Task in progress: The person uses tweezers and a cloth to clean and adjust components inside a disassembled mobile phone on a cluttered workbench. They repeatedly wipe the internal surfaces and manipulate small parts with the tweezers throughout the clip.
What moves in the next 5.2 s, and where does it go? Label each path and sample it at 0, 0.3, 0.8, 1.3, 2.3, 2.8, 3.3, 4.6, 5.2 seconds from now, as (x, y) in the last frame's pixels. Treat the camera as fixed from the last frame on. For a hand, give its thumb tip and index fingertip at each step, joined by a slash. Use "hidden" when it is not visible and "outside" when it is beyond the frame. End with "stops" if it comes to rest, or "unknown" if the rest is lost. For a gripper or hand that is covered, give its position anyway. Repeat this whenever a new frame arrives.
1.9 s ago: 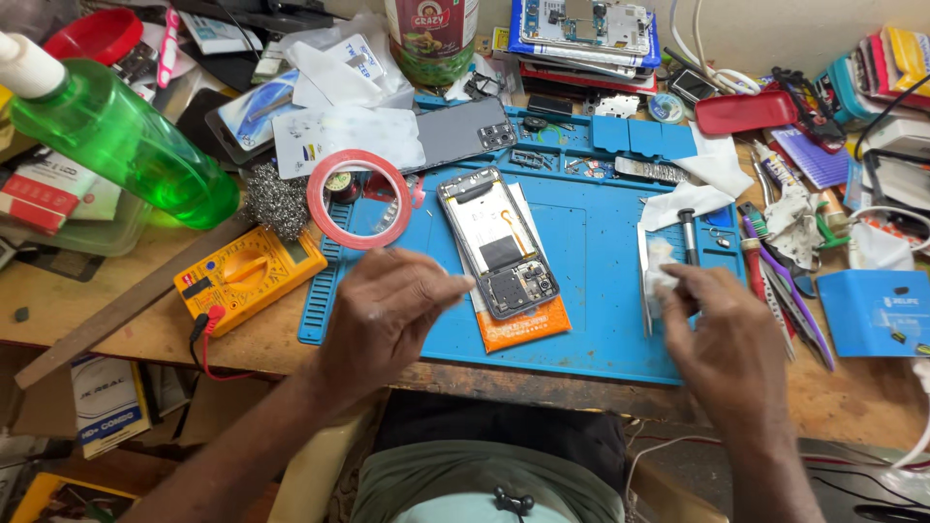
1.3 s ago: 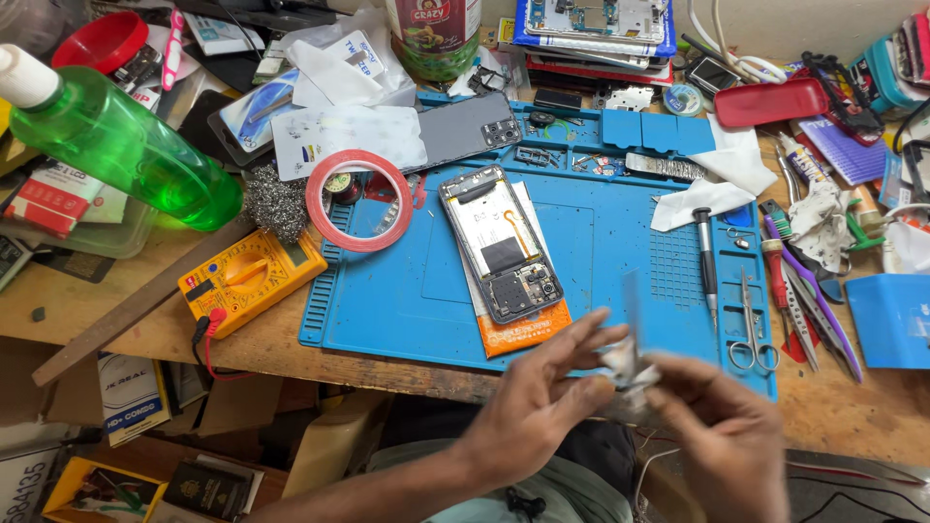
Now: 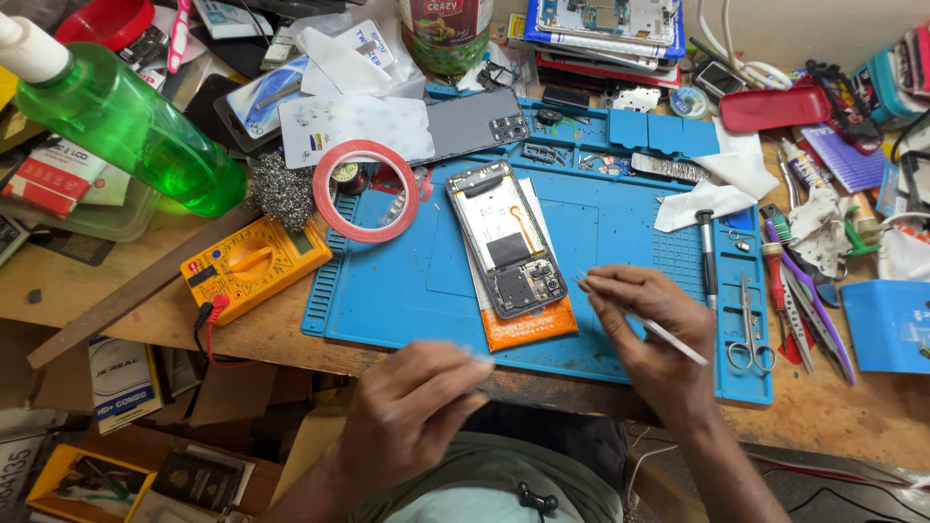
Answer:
metal tweezers: (648, 324) (622, 323) (615, 310) (611, 303) (612, 296) (606, 292) (605, 290) (615, 271) (611, 272)
left hand: (482, 401)/(483, 366) (540, 310)/(516, 223) (536, 303)/(516, 225) stops
right hand: (592, 302)/(591, 280) (585, 303)/(581, 284) (581, 298)/(576, 277) (578, 296)/(573, 277) (581, 296)/(577, 277) (578, 292)/(575, 273) (578, 291)/(574, 271) (592, 277)/(584, 268) (593, 278)/(585, 269)

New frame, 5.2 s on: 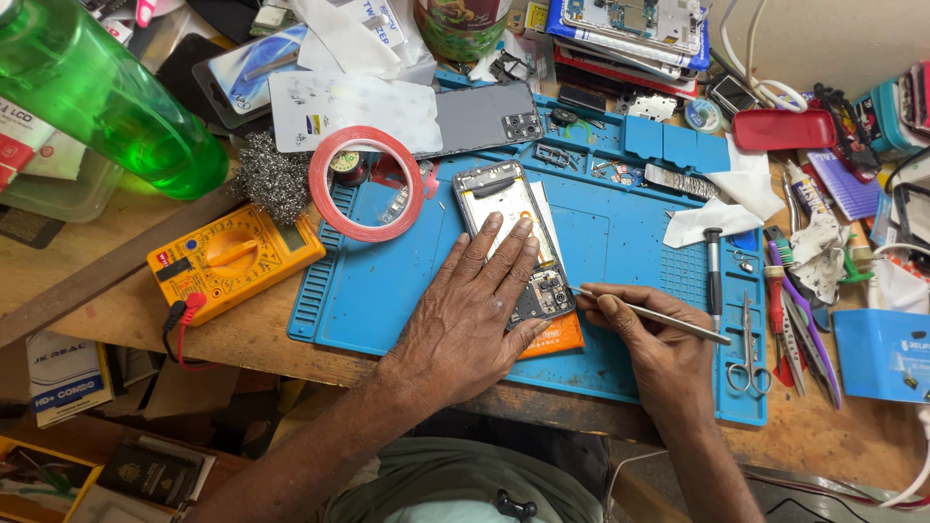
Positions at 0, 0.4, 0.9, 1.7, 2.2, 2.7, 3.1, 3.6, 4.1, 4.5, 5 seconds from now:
metal tweezers: (651, 315) (655, 328) (665, 355) (691, 422) (691, 422) (691, 422) hidden hidden hidden hidden hidden
stained white cleaning cloth: hidden hidden hidden (478, 468) (538, 233) (626, 283) (557, 278) (567, 284) (567, 280) (561, 255) (565, 261)
left hand: (541, 325)/(529, 239) (542, 326)/(527, 241) (426, 225)/(429, 222) (440, 487)/(441, 451) (524, 337)/(504, 240) (524, 335)/(500, 237) stops
right hand: (606, 301)/(596, 289) (602, 306)/(593, 294) (734, 289)/(727, 262) (507, 488)/(498, 467) (553, 231)/(559, 225) (628, 303)/(621, 287) (565, 280)/(563, 262) (561, 264)/(570, 272) (556, 254)/(567, 268) (554, 243)/(564, 258) (554, 246)/(566, 260)

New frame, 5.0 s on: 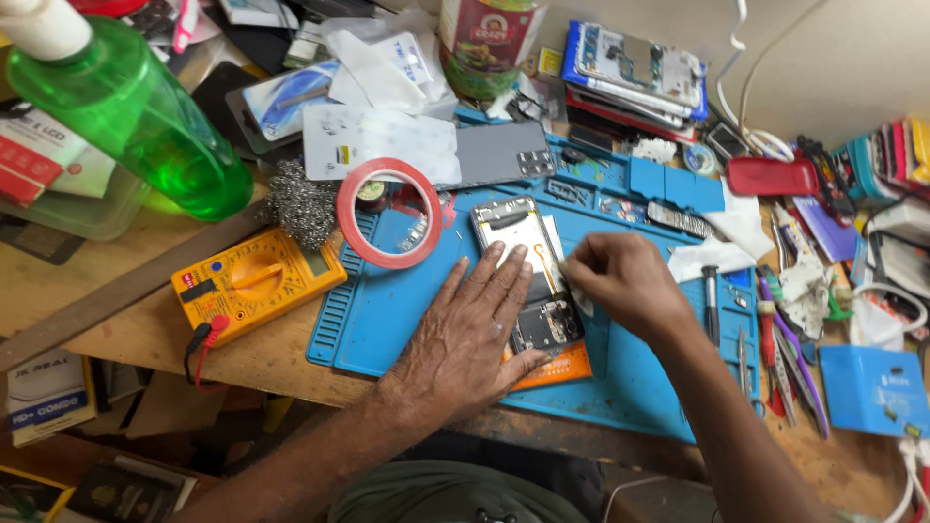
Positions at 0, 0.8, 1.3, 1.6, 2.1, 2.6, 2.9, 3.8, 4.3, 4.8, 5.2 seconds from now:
stained white cleaning cloth: (578, 295) (576, 292) (587, 316) (596, 338) (579, 296) (576, 280) (571, 268) (571, 275) (573, 275) (581, 291) (548, 227)
left hand: (544, 362)/(525, 268) (542, 361)/(521, 268) (543, 362)/(521, 270) (545, 361)/(521, 269) (545, 364)/(522, 269) (544, 363)/(520, 271) (546, 365)/(521, 271) (538, 380)/(525, 278) stops
right hand: (569, 281)/(579, 294) (567, 279)/(578, 290) (567, 279)/(576, 296) (572, 297)/(584, 314) (566, 277)/(578, 290) (562, 258)/(570, 271) (555, 242)/(565, 255) (559, 252)/(576, 267) (556, 253)/(569, 266) (554, 249)/(570, 261) (553, 241)/(569, 253)

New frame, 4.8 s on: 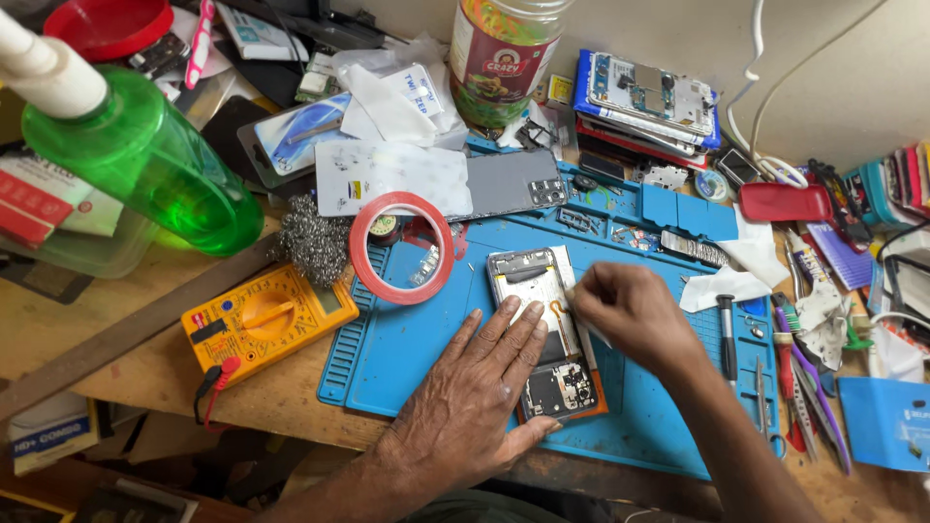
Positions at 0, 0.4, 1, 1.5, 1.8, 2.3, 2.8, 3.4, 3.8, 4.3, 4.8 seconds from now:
stained white cleaning cloth: (593, 325) (559, 259) (558, 261) (561, 260) (557, 259) (562, 267) (561, 270) (617, 311) (580, 383) (676, 378) (596, 348)
disassembled phone body: (541, 333) (537, 331) (537, 335) (539, 334) (540, 335) (536, 336) (536, 341) (544, 346) (557, 363) (536, 344) (519, 335)
flat orange and white packet: (557, 334) (557, 334) (557, 334) (557, 334) (557, 334) (557, 334) (557, 334) (549, 330) (528, 351) (523, 335) (516, 332)
left hand: (553, 426)/(538, 320) (551, 427)/(534, 322) (551, 426)/(535, 320) (550, 429)/(536, 322) (550, 429)/(534, 323) (548, 428)/(532, 322) (544, 433)/(533, 327) (575, 409)/(529, 279) (576, 386)/(534, 291) (557, 375)/(571, 308) (554, 372)/(577, 317)
right hand: (566, 282)/(582, 293) (564, 274)/(580, 286) (565, 275)/(577, 282) (563, 275)/(573, 280) (565, 272)/(574, 275) (562, 269)/(573, 277) (558, 262)/(567, 265) (626, 308)/(620, 298) (576, 413)/(573, 404) (701, 373)/(696, 352) (601, 325)/(599, 317)

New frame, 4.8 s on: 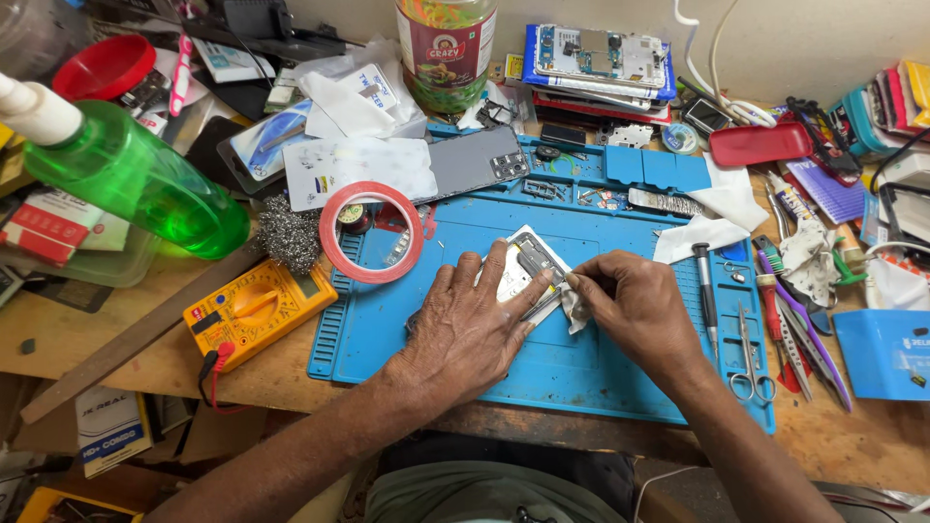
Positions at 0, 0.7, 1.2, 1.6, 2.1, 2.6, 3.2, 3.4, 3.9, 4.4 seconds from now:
metal tweezers: (682, 365) (682, 365) (682, 365) (682, 365) (682, 365) (679, 347) (741, 430) (733, 452) (621, 328) (615, 334)
stained white cleaning cloth: (574, 304) (573, 305) (574, 275) (573, 306) (596, 274) (667, 285) stops
left hand: (528, 327)/(545, 272) (522, 328)/(543, 275) (522, 329)/(544, 276) (520, 330)/(544, 273) (522, 332)/(542, 275) (513, 352)/(509, 270) (656, 454)/(654, 438) (604, 420)/(583, 387) (512, 340)/(542, 281) (509, 341)/(537, 280)
right hand: (573, 280)/(573, 273) (567, 274)/(572, 277) (574, 256)/(574, 253) (580, 292)/(575, 277) (611, 259)/(603, 243) (677, 362)/(692, 312) (697, 450)/(710, 413) (686, 422)/(695, 406) (591, 315)/(595, 294) (590, 312)/(592, 295)

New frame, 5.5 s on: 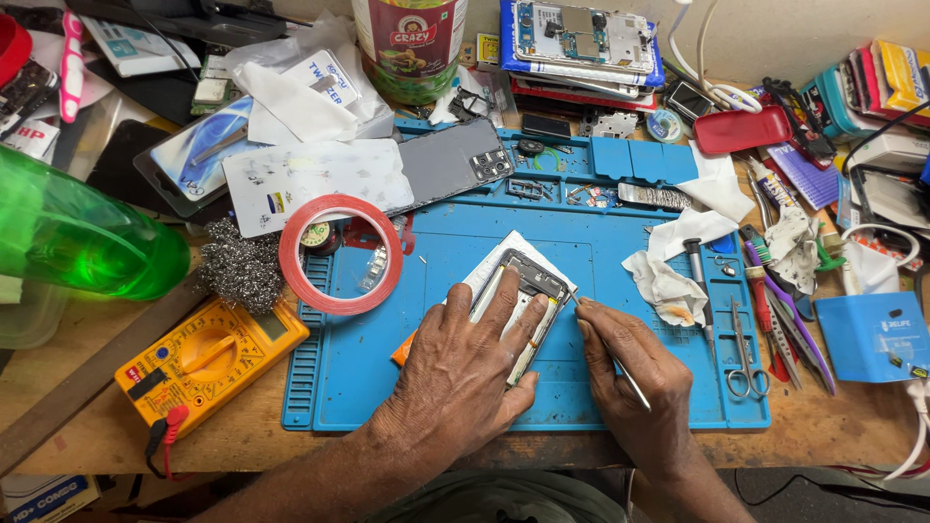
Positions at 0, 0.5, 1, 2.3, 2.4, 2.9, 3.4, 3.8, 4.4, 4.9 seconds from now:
metal tweezers: (616, 359) (628, 342) (646, 323) (653, 317) (651, 316) (657, 319) (673, 326) (649, 349) (592, 379) (670, 337)
disassembled phone body: (501, 331) (500, 334) (502, 334) (502, 333) (501, 332) (506, 337) (516, 349) (510, 344) (497, 342) (506, 362)
left hand: (529, 384)/(535, 302) (527, 386)/(535, 305) (528, 385)/(538, 305) (527, 383)/(536, 303) (526, 383)/(536, 304) (532, 380)/(543, 302) (551, 379)/(541, 289) (541, 369)/(546, 291) (531, 367)/(529, 288) (543, 336)/(546, 288)
right hand: (583, 329)/(584, 307) (588, 319)/(583, 296) (603, 309)/(591, 293) (608, 299)/(585, 283) (608, 299)/(584, 283) (611, 297)/(587, 281) (624, 302)/(601, 287) (596, 315)/(591, 296) (575, 340)/(562, 304) (633, 308)/(614, 291)

